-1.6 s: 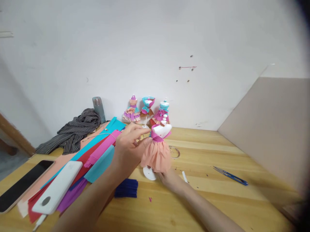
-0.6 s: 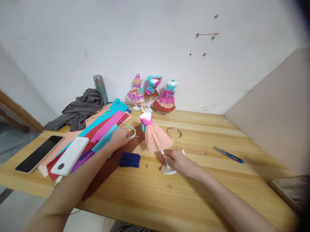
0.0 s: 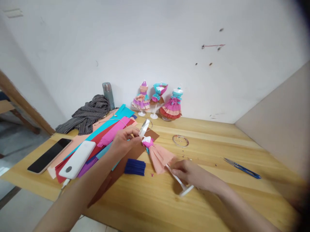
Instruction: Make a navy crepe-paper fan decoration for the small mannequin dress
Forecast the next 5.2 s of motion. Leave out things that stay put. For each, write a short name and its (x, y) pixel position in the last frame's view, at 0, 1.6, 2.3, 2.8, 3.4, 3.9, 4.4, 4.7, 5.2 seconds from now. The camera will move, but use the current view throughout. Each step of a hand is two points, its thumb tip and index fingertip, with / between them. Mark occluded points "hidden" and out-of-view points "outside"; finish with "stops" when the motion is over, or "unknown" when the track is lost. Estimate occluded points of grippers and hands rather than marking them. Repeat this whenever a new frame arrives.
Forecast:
white tape roll: (144, 128) (148, 128) (155, 134) (153, 134) (144, 126) (158, 132) (158, 130) (157, 129) (165, 134)
blue thread snips: (243, 169) (233, 162) (178, 135) (170, 140) (177, 144) (182, 138) (189, 139) (226, 151) (185, 150)
left hand: (143, 138)/(139, 140) (151, 137)/(148, 140) (159, 138)/(155, 142) (159, 141)/(155, 144) (149, 130)/(147, 134) (162, 140)/(159, 143) (162, 140)/(160, 143) (162, 139)/(160, 141) (170, 143)/(168, 146)
right hand: (172, 172)/(182, 180) (226, 155)/(239, 166) (181, 139)/(171, 137) (164, 140)/(164, 145) (171, 143)/(176, 147) (164, 138)/(163, 139) (175, 139)/(177, 145) (205, 148)/(220, 163) (184, 153)/(185, 156)

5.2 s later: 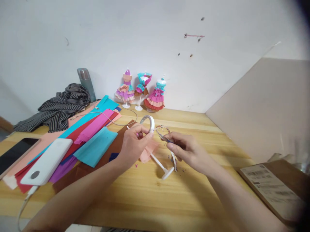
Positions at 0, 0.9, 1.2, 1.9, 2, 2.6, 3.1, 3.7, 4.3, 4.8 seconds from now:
white tape roll: (147, 125) (145, 125) (145, 125) (145, 125) (144, 125) (144, 126) (145, 130) (145, 135) (153, 123) (177, 124)
blue thread snips: (166, 139) (160, 134) (160, 134) (160, 133) (167, 126) (159, 128) (153, 124) (152, 127) (162, 117) (178, 118)
left hand: (152, 134)/(150, 137) (151, 134)/(149, 138) (151, 135)/(149, 139) (150, 136)/(149, 139) (149, 136)/(147, 140) (150, 137)/(146, 139) (149, 144)/(146, 145) (152, 150)/(154, 145) (138, 126)/(138, 131) (134, 134)/(132, 138)
right hand: (165, 143)/(165, 145) (157, 139)/(154, 135) (157, 140)/(154, 138) (159, 137)/(159, 137) (165, 131)/(164, 131) (155, 122)/(157, 125) (146, 129)/(149, 129) (144, 131)/(147, 131) (155, 119)/(158, 120) (173, 117)/(173, 117)

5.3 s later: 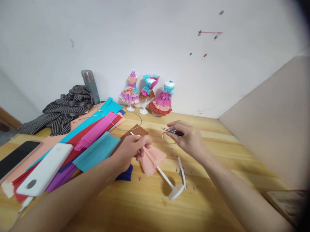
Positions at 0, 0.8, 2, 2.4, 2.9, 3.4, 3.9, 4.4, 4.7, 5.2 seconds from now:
small mannequin in peach and pink dress: (150, 158) (150, 158) (150, 158) (144, 163) (146, 171) (152, 153) (154, 135) (155, 138) (157, 137) (157, 137)
blue thread snips: (174, 131) (168, 139) (217, 164) stops
thin white tape strip: (163, 136) (156, 140) hidden hidden hidden (131, 143) (138, 141) (152, 132) (156, 132) (164, 137)
left hand: (151, 138)/(151, 146) (162, 147)/(157, 154) (130, 139)/(125, 144) (122, 150)/(120, 157) (116, 156)/(113, 165) (130, 155)/(127, 161) (138, 153)/(133, 158) (150, 139)/(147, 144) (152, 138)/(147, 144) (152, 139)/(150, 148)
right hand: (168, 132)/(169, 132) (165, 136)/(162, 139) (173, 167)/(177, 173) (165, 181)/(175, 186) (173, 186)/(178, 196) (160, 171)/(157, 174) (148, 150)/(145, 150) (145, 149)/(145, 150) (163, 152)/(165, 157) (175, 136)/(171, 141)

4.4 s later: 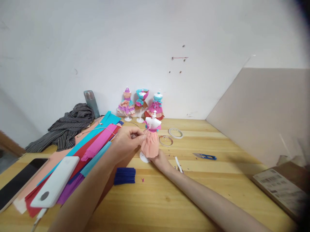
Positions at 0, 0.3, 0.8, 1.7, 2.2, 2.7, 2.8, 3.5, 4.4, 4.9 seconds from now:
thin white tape strip: (147, 132) (150, 133) (156, 136) (160, 129) (158, 130) (159, 130) (159, 130) (156, 134) (156, 135) (149, 148)
left hand: (146, 138)/(145, 142) (148, 138)/(145, 143) (149, 140)/(148, 146) (144, 130)/(146, 134) (151, 131)/(153, 134) (154, 128)/(153, 134) (154, 128)/(154, 134) (150, 134)/(146, 130) (143, 130)/(144, 133) (141, 133)/(139, 141)
right hand: (145, 153)/(146, 154) (160, 152)/(163, 157) (164, 134)/(161, 138) (165, 127)/(166, 134) (164, 127)/(164, 133) (164, 127)/(164, 133) (164, 127)/(164, 133) (164, 131)/(166, 137) (165, 134)/(165, 139) (156, 145)/(159, 152)

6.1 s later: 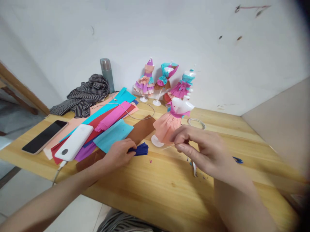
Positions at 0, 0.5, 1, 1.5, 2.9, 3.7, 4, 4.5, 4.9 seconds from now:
pleated navy crepe paper: (139, 150) (182, 146) (193, 154) (180, 159) (184, 156) (173, 154) (145, 166) (143, 164) (145, 163)
thin white tape strip: (169, 147) (188, 135) (195, 128) (176, 127) (198, 137) (207, 135) (165, 140) (150, 153) (147, 153)
left hand: (132, 151)/(135, 152) (162, 148)/(167, 148) (192, 158)/(184, 144) (185, 155)/(180, 163) (181, 137)/(180, 159) (167, 159)/(169, 154) (143, 165)/(147, 165) (136, 169)/(138, 164) (140, 168)/(138, 168)
right hand: (177, 142)/(181, 151) (201, 134)/(198, 141) (204, 129)/(202, 137) (187, 131)/(187, 138) (207, 141)/(208, 145) (221, 140)/(220, 143) (175, 143)/(175, 149) (154, 152)/(158, 156) (150, 153)/(155, 156)

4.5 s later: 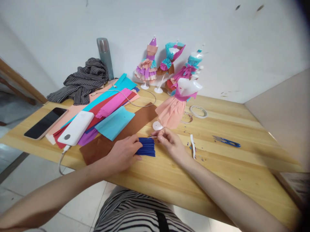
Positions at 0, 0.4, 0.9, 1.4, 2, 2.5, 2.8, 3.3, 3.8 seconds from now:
thin white tape strip: (152, 137) (149, 138) (150, 138) (150, 140) (150, 143) (149, 148) (158, 138) (152, 143) (149, 151)
left hand: (139, 153)/(140, 149) (142, 152)/(140, 152) (144, 153)/(142, 151) (141, 146)/(139, 150) stops
right hand: (156, 136)/(160, 140) (152, 137)/(157, 140) (154, 136)/(159, 139) (153, 138)/(158, 141) (152, 141)/(158, 144) (151, 145)/(158, 148) (160, 135)/(165, 140) (155, 142)/(159, 146) (152, 146)/(157, 151)

